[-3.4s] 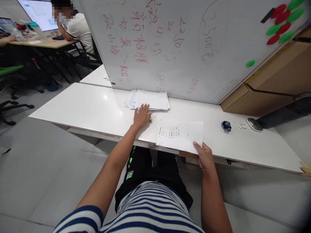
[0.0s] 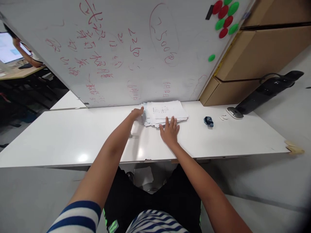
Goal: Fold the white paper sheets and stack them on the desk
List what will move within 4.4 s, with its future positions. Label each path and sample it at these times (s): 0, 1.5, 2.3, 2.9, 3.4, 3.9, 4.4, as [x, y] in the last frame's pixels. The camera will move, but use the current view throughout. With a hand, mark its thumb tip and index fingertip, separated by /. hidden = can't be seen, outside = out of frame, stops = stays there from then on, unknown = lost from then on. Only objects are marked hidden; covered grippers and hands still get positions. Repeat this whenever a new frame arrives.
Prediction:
white sheets with black writing: [166, 111] [168, 114] [170, 117] [170, 112] [174, 106] [168, 118] [170, 116]
right hand: [161, 125]/[167, 118] [167, 127]/[166, 125] [169, 127]/[167, 125] [171, 118]/[172, 118] [186, 101]/[185, 100] [178, 115]/[177, 112] [166, 127]/[167, 120]

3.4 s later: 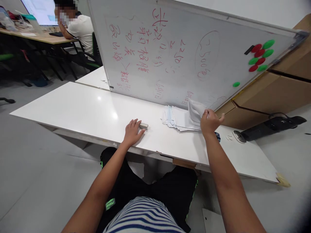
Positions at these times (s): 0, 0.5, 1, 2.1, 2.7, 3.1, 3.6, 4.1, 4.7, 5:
white sheets with black writing: [196, 113] [187, 121] [188, 120] [165, 159] [162, 167] [166, 172] [177, 138] [170, 139] [170, 155] [169, 157]
left hand: [144, 130]/[141, 121] [143, 129]/[141, 121] [143, 129]/[140, 121] [143, 156]/[139, 153] [150, 164]/[151, 162] [151, 165]/[153, 161] [160, 139]/[161, 134] [159, 139]/[159, 136] [159, 153]/[159, 150] [154, 143]/[154, 139]
right hand: [207, 112]/[205, 111] [196, 121]/[195, 119] [180, 129]/[182, 123] [150, 174]/[147, 170] [179, 170]/[176, 166] [180, 170]/[177, 166] [184, 146]/[184, 142] [177, 144]/[177, 142] [179, 162]/[174, 154] [178, 163]/[175, 162]

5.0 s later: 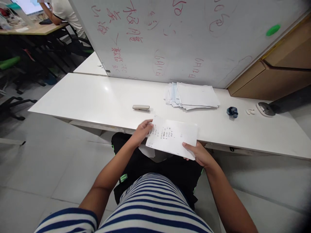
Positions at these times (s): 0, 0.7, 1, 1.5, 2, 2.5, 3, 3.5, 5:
white sheets with black writing: [173, 137] [165, 122] [165, 122] [165, 123] [178, 131] [182, 133] [145, 83] [133, 86] [133, 86]
left hand: [154, 124]/[155, 121] [149, 98]/[147, 94] [149, 99]/[147, 95] [150, 101]/[150, 97] [148, 97]/[147, 94] [147, 98]/[146, 94] [149, 101]/[147, 99] stops
right hand: [182, 143]/[180, 142] [173, 127]/[174, 128] [173, 127]/[174, 128] [173, 128]/[174, 128] [188, 137]/[188, 133] [193, 138]/[192, 134] [156, 90]/[157, 90] [140, 87]/[144, 87] [192, 104]/[189, 105]

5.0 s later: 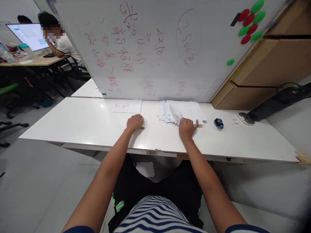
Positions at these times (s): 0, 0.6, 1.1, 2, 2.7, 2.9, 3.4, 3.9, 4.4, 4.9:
plain white sheets: [184, 111] [184, 112] [170, 125] [164, 156] [163, 134] [170, 133] [166, 149] [167, 148] [162, 138] [161, 139]
left hand: [142, 119]/[143, 118] [143, 118]/[142, 118] [148, 118]/[152, 119] [154, 156]/[158, 157] [152, 136]/[152, 132] [154, 137]/[154, 136] [153, 146]/[154, 146] [147, 141]/[148, 141] [142, 116]/[139, 112] [142, 117]/[140, 112]
right hand: [183, 120]/[181, 121] [188, 120]/[185, 120] [174, 133]/[172, 134] [184, 158]/[189, 149] [178, 138]/[177, 134] [174, 140]/[174, 136] [177, 149]/[175, 147] [177, 148]/[176, 147] [170, 139]/[169, 139] unknown

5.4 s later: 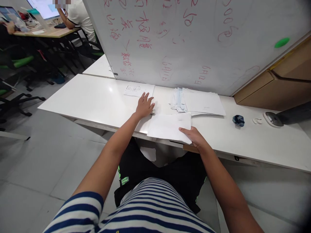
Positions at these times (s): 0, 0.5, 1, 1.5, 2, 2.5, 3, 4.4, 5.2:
plain white sheets: [170, 127] [169, 127] [169, 127] [170, 127] [170, 127] [181, 112] [143, 86] [138, 90] [138, 90]
left hand: [155, 104]/[153, 98] [155, 103]/[153, 98] [155, 104]/[154, 99] [155, 104]/[154, 99] [155, 106]/[155, 102] [155, 105]/[152, 109] [154, 105]/[152, 109] [156, 107]/[153, 107] [155, 106]/[152, 106]
right hand: [179, 128]/[179, 128] [179, 128]/[179, 128] [179, 128]/[179, 128] [178, 128]/[179, 128] [178, 128]/[179, 128] [189, 117]/[192, 117] [150, 88]/[152, 88] [189, 110]/[198, 103] [194, 110]/[195, 106]

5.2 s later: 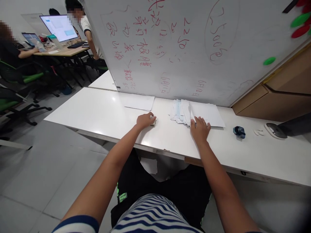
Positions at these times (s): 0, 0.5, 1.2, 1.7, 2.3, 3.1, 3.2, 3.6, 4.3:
plain white sheets: [206, 114] [207, 115] [200, 114] [177, 138] [178, 145] [179, 150] [179, 149] [183, 154] [179, 147]
left hand: [155, 117]/[153, 117] [155, 117]/[153, 117] [151, 113]/[150, 117] [152, 113]/[150, 118] [179, 154]/[180, 143] [180, 168]/[183, 155] [180, 168]/[182, 155] [177, 151]/[177, 151] [183, 166]/[184, 149]
right hand: [193, 121]/[194, 117] [195, 121]/[195, 118] [190, 125]/[190, 121] [167, 150]/[170, 144] [188, 165]/[190, 157] [193, 165]/[188, 169] [192, 165]/[188, 169] [192, 165]/[191, 173] [188, 165]/[185, 166]

